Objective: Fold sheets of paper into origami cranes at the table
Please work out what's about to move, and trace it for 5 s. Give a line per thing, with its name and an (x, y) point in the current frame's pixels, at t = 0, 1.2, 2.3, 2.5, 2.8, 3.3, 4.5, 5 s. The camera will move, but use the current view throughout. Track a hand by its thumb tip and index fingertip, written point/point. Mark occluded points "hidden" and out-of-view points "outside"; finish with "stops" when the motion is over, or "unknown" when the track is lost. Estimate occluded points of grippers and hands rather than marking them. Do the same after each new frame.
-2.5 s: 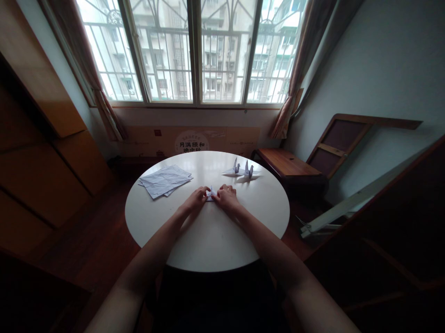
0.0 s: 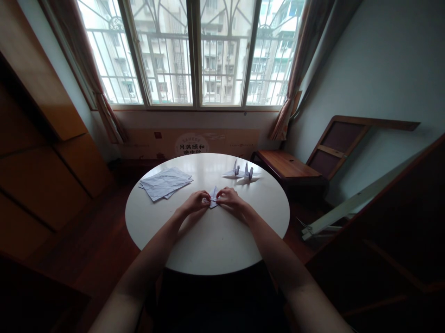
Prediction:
partly folded white origami paper: (213, 200) (214, 196) (209, 186) (209, 186) (211, 190) (212, 201) (212, 197) (211, 197)
left hand: (211, 204)/(212, 204) (211, 195)/(211, 196) (208, 188)/(203, 183) (209, 190)/(204, 183) (208, 189)/(205, 182) (208, 200)/(210, 192) (210, 202)/(209, 202) (209, 200)/(210, 196)
right hand: (216, 202)/(216, 198) (214, 199)/(213, 197) (212, 190)/(215, 185) (212, 191)/(216, 185) (214, 191)/(219, 183) (215, 198)/(214, 197) (216, 199)/(216, 200) (212, 197)/(216, 200)

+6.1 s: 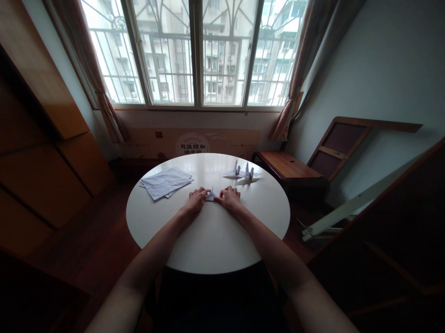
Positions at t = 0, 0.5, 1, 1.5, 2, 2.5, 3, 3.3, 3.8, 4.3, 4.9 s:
left hand: (205, 196)/(211, 192) (209, 201)/(213, 193) (211, 202)/(213, 202) (211, 204)/(213, 201) (212, 203)/(214, 200) (212, 203)/(214, 200) (209, 201)/(213, 195) (208, 199)/(211, 192) (209, 201)/(213, 191) (213, 201)/(209, 201) (209, 203)/(215, 198)
right hand: (213, 197)/(220, 198) (215, 199)/(217, 197) (216, 201)/(217, 199) (215, 201)/(216, 198) (215, 202)/(215, 195) (216, 196)/(215, 199) (214, 197)/(212, 196) (215, 201)/(213, 197) (215, 200)/(213, 197) (216, 197)/(214, 198) (222, 196)/(216, 186)

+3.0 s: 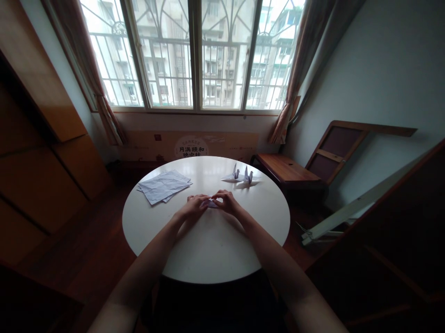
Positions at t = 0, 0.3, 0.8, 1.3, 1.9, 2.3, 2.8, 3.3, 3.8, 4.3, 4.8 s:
left hand: (207, 205)/(212, 199) (206, 203)/(210, 196) (207, 205)/(212, 195) (211, 206)/(208, 205) (207, 207)/(213, 202) (203, 204)/(209, 200) (211, 214)/(211, 200) (209, 211)/(210, 203) (210, 210)/(211, 205) (206, 209)/(210, 200) (197, 203)/(205, 197)
right hand: (213, 201)/(210, 200) (214, 205)/(212, 201) (213, 204)/(212, 201) (215, 201)/(212, 201) (220, 200)/(214, 189) (220, 200)/(216, 199) (218, 202)/(215, 197) (217, 203)/(214, 198) (217, 203)/(214, 198) (215, 201)/(214, 198) (210, 210)/(209, 200)

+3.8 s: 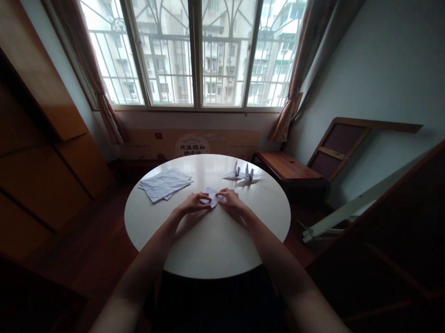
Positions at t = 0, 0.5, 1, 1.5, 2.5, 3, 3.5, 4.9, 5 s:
partly folded white origami paper: (211, 198) (211, 198) (208, 201) (210, 201) (213, 196) (219, 191) (211, 194) (208, 192) (208, 191)
left hand: (211, 207)/(212, 203) (207, 207)/(212, 198) (198, 200)/(206, 195) (204, 197)/(205, 200) (206, 188)/(207, 184) (209, 202)/(213, 198) (199, 191)/(202, 195) (201, 197)/(206, 197) (202, 198)/(206, 200)
right hand: (218, 200)/(215, 196) (216, 199)/(216, 196) (211, 207)/(210, 198) (217, 200)/(214, 200) (217, 199)/(215, 185) (222, 194)/(230, 177) (223, 193)/(222, 182) (212, 205)/(208, 203) (210, 208)/(206, 203)

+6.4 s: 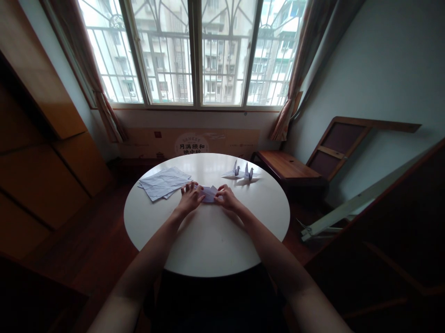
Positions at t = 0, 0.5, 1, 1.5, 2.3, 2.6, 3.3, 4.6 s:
left hand: (203, 196)/(203, 191) (204, 199)/(211, 198) (205, 200)/(207, 201) (208, 201)/(208, 201) (212, 210)/(213, 203) (212, 212)/(212, 197) (212, 206)/(210, 195) (203, 198)/(205, 198)
right hand: (214, 199)/(214, 199) (217, 197)/(213, 188) (214, 198)/(212, 197) (211, 202)/(210, 204) (218, 197)/(214, 196) (218, 197)/(215, 195) (214, 199)/(213, 200) (216, 199)/(214, 195)

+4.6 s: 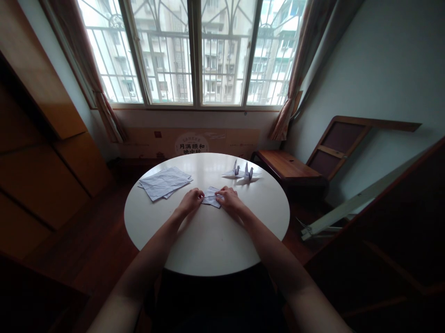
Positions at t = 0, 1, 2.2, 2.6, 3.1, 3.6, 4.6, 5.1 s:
partly folded white origami paper: (211, 198) (212, 200) (212, 200) (213, 202) (214, 202) (214, 202) (213, 192) (208, 179)
left hand: (203, 197)/(205, 198) (202, 198)/(204, 199) (200, 190)/(202, 184) (209, 209)/(211, 196) (209, 208)/(211, 202) (205, 207)/(213, 196) (203, 191)/(208, 189) (201, 181)/(199, 179)
right hand: (216, 198)/(214, 194) (216, 198)/(214, 196) (217, 198)/(215, 195) (215, 199)/(214, 195) (215, 199)/(214, 196) (215, 200)/(214, 196) (233, 178)/(229, 176) (229, 177)/(218, 180)

